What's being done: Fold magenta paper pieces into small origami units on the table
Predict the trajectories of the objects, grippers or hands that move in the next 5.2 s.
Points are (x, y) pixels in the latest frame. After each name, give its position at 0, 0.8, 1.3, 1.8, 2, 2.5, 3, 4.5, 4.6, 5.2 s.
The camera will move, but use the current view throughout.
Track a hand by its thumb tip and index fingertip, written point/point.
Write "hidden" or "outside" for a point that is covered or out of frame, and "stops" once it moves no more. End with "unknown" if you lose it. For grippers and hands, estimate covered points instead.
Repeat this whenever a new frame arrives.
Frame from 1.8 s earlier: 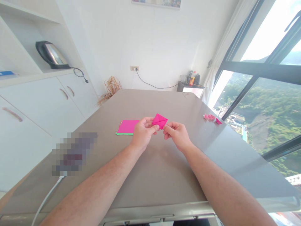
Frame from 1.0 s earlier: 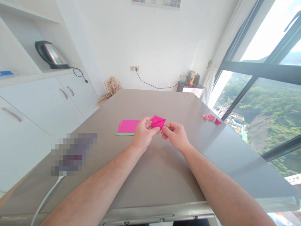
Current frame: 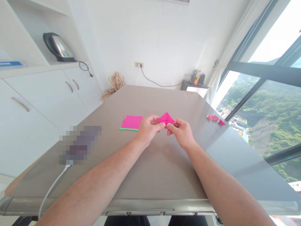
folded magenta origami paper: (166, 119) (168, 123) (168, 124) (165, 122) (163, 122) (164, 121) (166, 125) stops
left hand: (166, 124)/(163, 121) (165, 123)/(163, 125) (166, 123)/(163, 127) (163, 122)/(160, 124) (164, 124)/(160, 126) (162, 125)/(162, 124) (161, 123)/(161, 123) (165, 124)/(163, 122) (165, 124)/(163, 123) (165, 125)/(163, 125)

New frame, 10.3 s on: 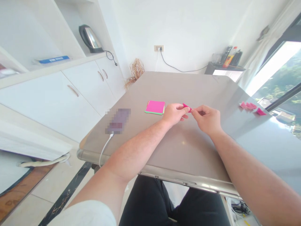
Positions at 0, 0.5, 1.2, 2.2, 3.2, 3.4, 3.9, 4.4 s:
folded magenta origami paper: (187, 108) (189, 108) (189, 109) (193, 107) (189, 103) (189, 103) (195, 103) (193, 110)
left hand: (191, 108)/(189, 110) (193, 110)/(193, 106) (195, 116)/(193, 105) (191, 110)/(188, 105) (189, 101)/(189, 100) (191, 102)/(190, 100) (195, 108)/(197, 100) (194, 106)/(193, 109)
right hand: (192, 111)/(193, 115) (189, 112)/(188, 112) (190, 112)/(189, 111) (194, 109)/(195, 109) (190, 112)/(186, 110) (193, 107)/(191, 112) (196, 106)/(197, 109) (195, 112)/(196, 113)

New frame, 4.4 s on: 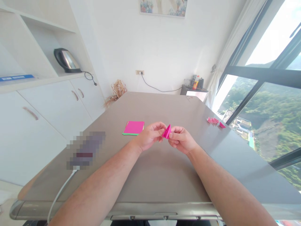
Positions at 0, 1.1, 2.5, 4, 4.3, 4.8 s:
folded magenta origami paper: (167, 132) (167, 140) (166, 132) (165, 136) stops
left hand: (167, 129)/(167, 131) (167, 138)/(162, 141) (167, 129)/(163, 131) (166, 131)/(164, 132) (165, 131)/(163, 132) (164, 132)/(163, 133)
right hand: (169, 134)/(170, 135) (170, 141)/(170, 144) (166, 130)/(168, 134) (165, 133)/(166, 133) (165, 133)/(166, 137) (164, 136)/(166, 138)

